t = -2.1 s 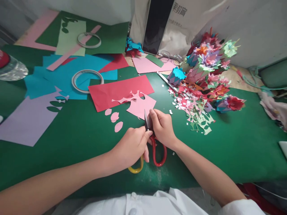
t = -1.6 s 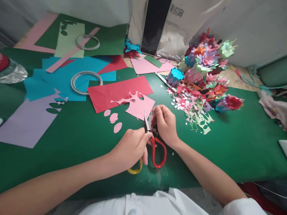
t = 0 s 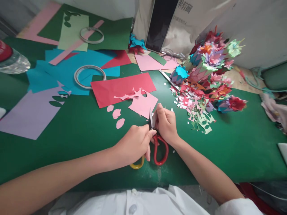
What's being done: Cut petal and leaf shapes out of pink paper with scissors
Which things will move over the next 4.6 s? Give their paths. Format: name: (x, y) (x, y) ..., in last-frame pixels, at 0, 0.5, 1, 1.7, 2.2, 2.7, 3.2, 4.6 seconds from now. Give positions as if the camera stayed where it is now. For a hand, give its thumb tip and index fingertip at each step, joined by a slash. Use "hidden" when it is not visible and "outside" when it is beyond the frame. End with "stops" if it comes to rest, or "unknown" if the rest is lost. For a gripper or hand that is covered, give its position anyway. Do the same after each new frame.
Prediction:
scissors with red and yellow handles: (152, 132) (151, 131) (153, 134) (152, 133) (151, 133) (152, 132) (152, 134) (150, 126)
left hand: (156, 131)/(153, 144) (154, 130)/(151, 141) (157, 134)/(154, 147) (154, 132)/(152, 145) (155, 131)/(153, 144) (154, 132)/(152, 144) (155, 131)/(153, 143) (156, 121)/(154, 134)
right hand: (158, 104)/(157, 124) (152, 109)/(153, 121) (163, 100)/(157, 123) (153, 108)/(155, 124) (155, 107)/(153, 122) (153, 107)/(155, 123) (157, 105)/(154, 117) (159, 106)/(160, 119)

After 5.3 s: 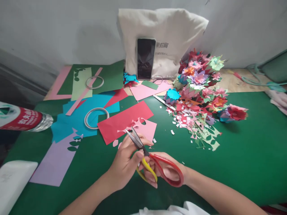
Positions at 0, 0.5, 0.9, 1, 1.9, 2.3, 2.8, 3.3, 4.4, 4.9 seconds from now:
scissors with red and yellow handles: (146, 155) (165, 143) (182, 131) (185, 130) (184, 136) (180, 137) (166, 139) (151, 155) (150, 155) (154, 156)
pink paper sheet with petal cutouts: (144, 130) (143, 130) (134, 131) (142, 138) (148, 133) (145, 132) (122, 116) (127, 122) (131, 127) (131, 123)
left hand: (142, 150)/(151, 147) (131, 129)/(130, 129) (133, 128)/(129, 134) (135, 131)/(130, 137) (151, 140)/(149, 136) (141, 132)/(141, 134) (132, 125)/(139, 138) (137, 137)/(145, 155) (142, 143)/(147, 162) (138, 142)/(144, 158)
right hand: (168, 176)/(148, 173) (155, 152)/(164, 161) (174, 144)/(170, 139) (167, 141)/(171, 135) (162, 132)/(170, 138) (157, 134)/(167, 139) (150, 150)/(157, 144) (146, 179)/(145, 164) (145, 172)/(145, 167) (147, 173)/(151, 165)

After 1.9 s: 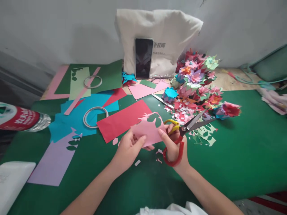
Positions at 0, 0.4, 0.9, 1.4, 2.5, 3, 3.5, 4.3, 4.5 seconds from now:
scissors with red and yellow handles: (182, 131) (178, 132) (165, 135) (151, 149) (150, 150) (153, 152) (155, 152) stops
pink paper sheet with petal cutouts: (147, 130) (144, 129) (121, 114) (126, 119) (130, 124) (129, 121) (131, 120) stops
left hand: (151, 136)/(148, 133) (141, 129)/(140, 131) (132, 122)/(139, 135) (137, 133)/(145, 150) (141, 139)/(148, 157) (138, 138)/(145, 153) (136, 139)/(140, 155) (133, 140)/(136, 160) (132, 139)/(132, 156)
right hand: (161, 129)/(168, 134) (156, 131)/(166, 135) (150, 145)/(157, 140) (146, 171)/(145, 159) (146, 165)/(145, 162) (148, 166)/(150, 160) (152, 168)/(156, 163) (153, 170)/(161, 165) (153, 170)/(161, 166)

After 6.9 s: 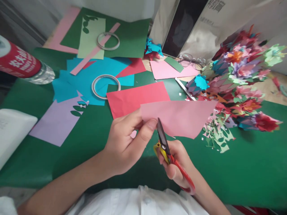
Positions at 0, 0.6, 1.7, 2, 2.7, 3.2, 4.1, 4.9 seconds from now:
scissors with red and yellow handles: (166, 151) (168, 145) (168, 147) (168, 147) (166, 148) (166, 141) (169, 140) (199, 124)
pink paper sheet with petal cutouts: (180, 117) (184, 127) (175, 128) (171, 127) (160, 127) (145, 127) (145, 127) (157, 122)
small pink paper petal: hidden hidden hidden hidden (151, 126) (127, 126) hidden hidden
left hand: (152, 121)/(153, 131) (158, 129)/(156, 144) (157, 127)/(153, 142) (152, 128)/(148, 143) (151, 123)/(141, 141) (129, 128)/(119, 134) (136, 110)/(134, 104) (148, 118)/(146, 117)
right hand: (174, 179)/(166, 166) (172, 171)/(158, 156) (169, 172)/(165, 158) (169, 174)/(165, 160) (164, 169)/(169, 163) (161, 158)/(168, 158) (160, 152)/(168, 153) (177, 122)/(186, 135)

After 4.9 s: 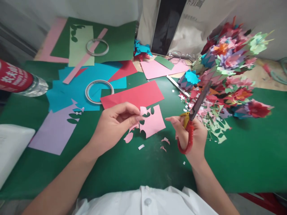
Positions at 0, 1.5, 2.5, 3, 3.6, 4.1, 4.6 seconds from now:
scissors with red and yellow handles: (191, 118) (219, 119) (177, 126) (170, 131) (170, 130) (169, 130) (168, 133)
pink paper sheet with petal cutouts: (151, 121) (165, 111) (138, 109) (138, 110) (138, 110) (133, 107) (127, 105)
left hand: (141, 118)/(139, 117) (160, 145)/(150, 159) (144, 114)/(145, 136) (145, 116)/(149, 137) (145, 118)/(149, 142) (139, 118)/(140, 144) (134, 115)/(134, 129)
right hand: (170, 118)/(181, 130) (178, 122)/(191, 127) (172, 147)/(167, 135) (170, 158)/(160, 141) (172, 157)/(161, 144) (170, 157)/(165, 144) (168, 162)/(171, 147)

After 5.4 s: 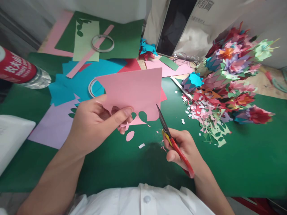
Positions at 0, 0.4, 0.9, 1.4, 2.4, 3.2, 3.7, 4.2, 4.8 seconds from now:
scissors with red and yellow handles: (169, 134) (168, 134) (168, 134) (164, 136) (160, 139) (159, 140) (160, 140) stops
pink paper sheet with petal cutouts: (134, 95) (139, 93) (159, 87) (156, 88) (157, 91) (168, 102) (169, 106) (173, 112) (176, 116)
left hand: (130, 110)/(129, 118) (133, 110)/(121, 91) (160, 124)/(162, 126) (150, 115)/(151, 123) (149, 117)/(151, 124) (149, 122)/(149, 134) (150, 123)/(150, 135) (145, 124)/(143, 138) (141, 121)/(139, 134)
right hand: (167, 161)/(172, 150) (168, 160)/(172, 151) (170, 162)/(165, 152) (163, 162)/(164, 154) (155, 167)/(162, 156) (166, 172)/(157, 155) (166, 172)/(157, 154) (162, 176)/(163, 156) (161, 173)/(165, 156)

